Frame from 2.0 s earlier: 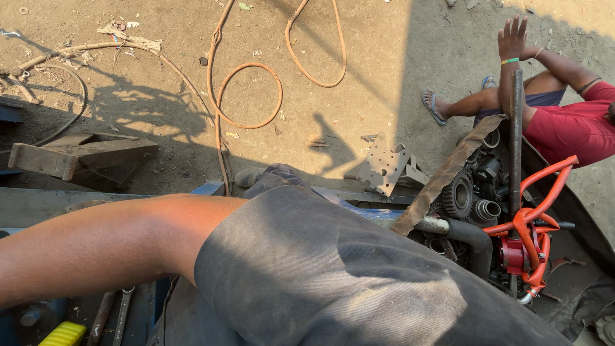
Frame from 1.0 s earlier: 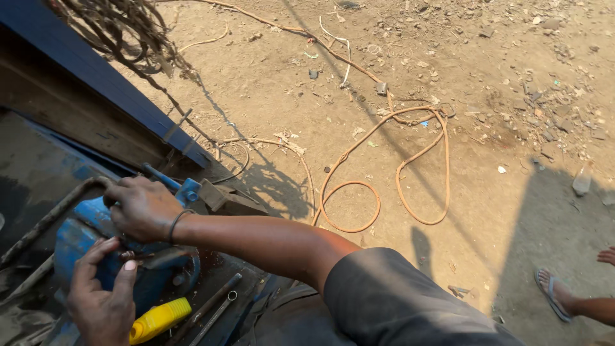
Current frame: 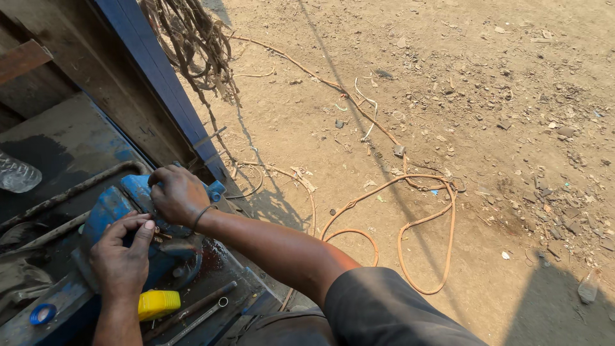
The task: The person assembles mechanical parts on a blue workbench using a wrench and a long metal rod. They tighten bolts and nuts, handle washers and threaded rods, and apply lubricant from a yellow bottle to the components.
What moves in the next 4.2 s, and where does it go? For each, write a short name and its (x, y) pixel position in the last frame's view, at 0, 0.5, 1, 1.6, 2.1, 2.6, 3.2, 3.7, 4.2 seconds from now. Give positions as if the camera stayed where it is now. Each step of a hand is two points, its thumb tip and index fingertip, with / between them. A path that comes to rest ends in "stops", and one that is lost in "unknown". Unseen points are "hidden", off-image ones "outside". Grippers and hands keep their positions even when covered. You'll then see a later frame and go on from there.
blue vise handle rod: (187, 185) (187, 185) (187, 185) (187, 185) (188, 192) (199, 200) (245, 230) (241, 255) (241, 255)
left hand: (151, 222)/(149, 221) (145, 229)/(147, 221) (167, 213)/(145, 204) (145, 205)/(134, 221) (111, 214)/(120, 231) (106, 206)/(122, 221) (126, 197)/(130, 212) (157, 186)/(153, 197) (161, 179)/(159, 193)
right hand: (155, 186)/(154, 183) (157, 182)/(156, 181) (272, 218)/(270, 219) (287, 259)/(290, 267) (207, 196)/(211, 216) (220, 211)/(236, 223) (292, 287)/(301, 293) (298, 264)/(322, 223) (274, 244)/(301, 194)

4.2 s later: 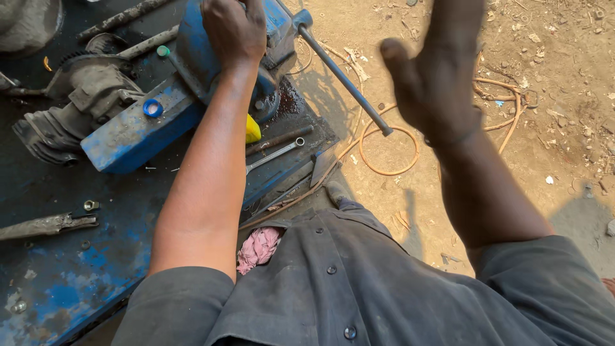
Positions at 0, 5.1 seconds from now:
blue vise handle rod: (339, 73) (325, 68)
left hand: outside/(243, 1) outside
right hand: (381, 64)/outside (350, 117)/(350, 94)

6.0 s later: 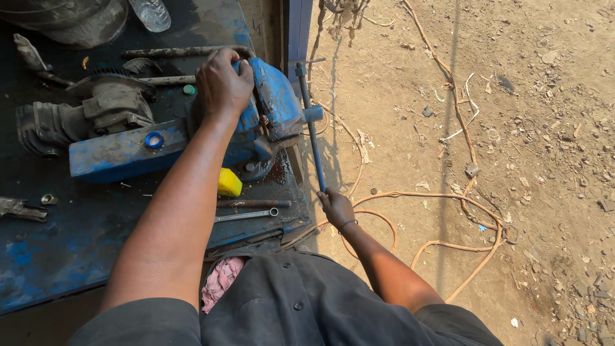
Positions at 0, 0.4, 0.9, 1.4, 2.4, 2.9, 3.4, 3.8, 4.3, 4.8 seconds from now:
blue vise handle rod: (312, 130) (310, 126) (313, 122) (302, 101) (327, 154) (322, 152) (328, 151) (333, 156) (335, 160) (337, 164)
oily steel bolt: (265, 127) (265, 127) (265, 127) (265, 127) (261, 123) (264, 151) (214, 187) (131, 206) (126, 227) (129, 234)
left hand: (243, 60)/(236, 61) (243, 62)/(236, 64) (247, 63)/(240, 67) (244, 62)/(238, 68) (266, 127)/(257, 114) (256, 145)/(261, 132) (201, 185)/(206, 176) (118, 206)/(122, 202) (119, 219)/(116, 228) (122, 228)/(113, 236)
right hand: (316, 189)/(320, 195) (303, 176)/(308, 185) (306, 137)/(303, 163) (297, 27)/(298, 48) (319, 156)/(316, 152) (313, 163)/(314, 155) (321, 161)/(321, 155) (327, 159)/(324, 155) (329, 162)/(326, 157) (329, 164)/(328, 159)

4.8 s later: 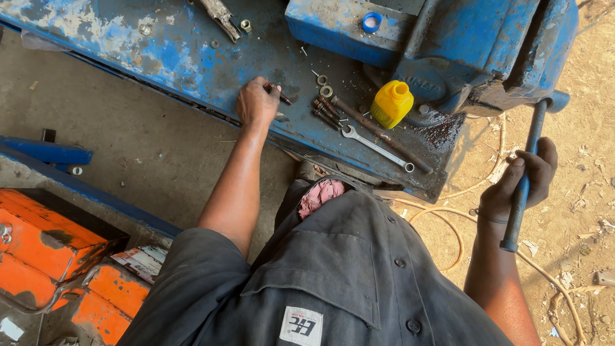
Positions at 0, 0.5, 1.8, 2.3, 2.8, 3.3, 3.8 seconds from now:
blue vise handle rod: (526, 168) (524, 170) (530, 169) (523, 166) (518, 164) (512, 162) (501, 155)
oily steel bolt: (281, 95) (283, 92) (269, 82) stops
dark steel bolt: (326, 119) (326, 119) (326, 119) (326, 119) (326, 115) (363, 88) hidden
left hand: (279, 87)/(269, 89) (275, 90)/(268, 78) (273, 88)/(262, 85) (314, 104)/(308, 102) (314, 112)/(306, 105) (346, 79)/(344, 63) (498, 53)/(486, 51)
right hand: (517, 162)/(516, 155) (517, 162)/(515, 150) (523, 162)/(523, 152) (516, 156)/(515, 149) (510, 156)/(511, 147) (500, 156)/(502, 147) (471, 164)/(511, 148)

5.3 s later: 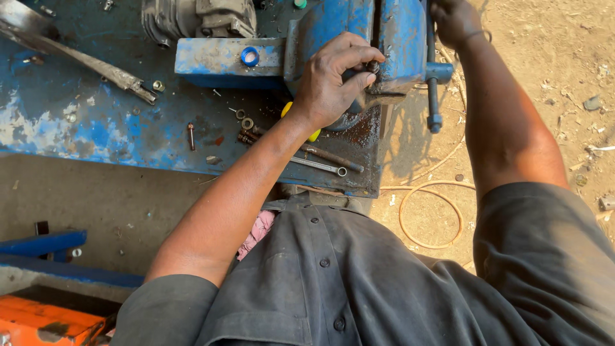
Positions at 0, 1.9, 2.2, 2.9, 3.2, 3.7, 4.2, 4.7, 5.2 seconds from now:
blue vise handle rod: hidden hidden hidden (436, 83) (423, 123) (407, 180) (420, 178) (416, 171) (401, 210)
left hand: (372, 78)/(380, 60) (373, 68)/(380, 50) (368, 76)/(375, 57) (367, 70)/(373, 57) (372, 56)/(373, 46) unknown

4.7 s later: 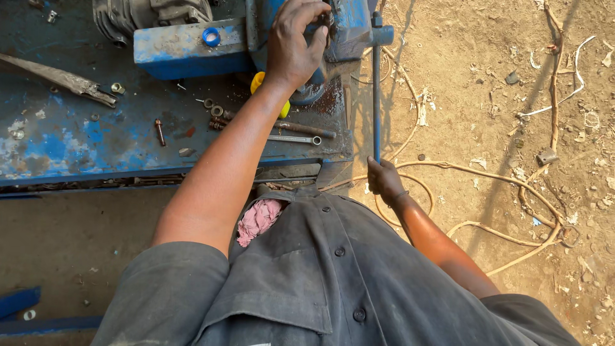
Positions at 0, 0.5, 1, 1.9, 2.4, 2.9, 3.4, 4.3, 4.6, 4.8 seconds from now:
blue vise handle rod: (377, 94) (370, 125) (367, 149) (399, 83) (375, 57) (346, 66) stops
silver combination wrench: (290, 139) (290, 139) (290, 139) (290, 139) (290, 139) (272, 139) (297, 100) (389, 28) (385, 40) (390, 20)
right hand: (366, 156)/(374, 169) (368, 159)/(373, 168) (381, 160)/(387, 163) (366, 166)/(369, 176) (367, 145)/(378, 132) (293, 144)/(286, 137) (318, 123)/(316, 110) (395, 16)/(387, 15) (386, 33)/(380, 29) (389, 10)/(382, 11)

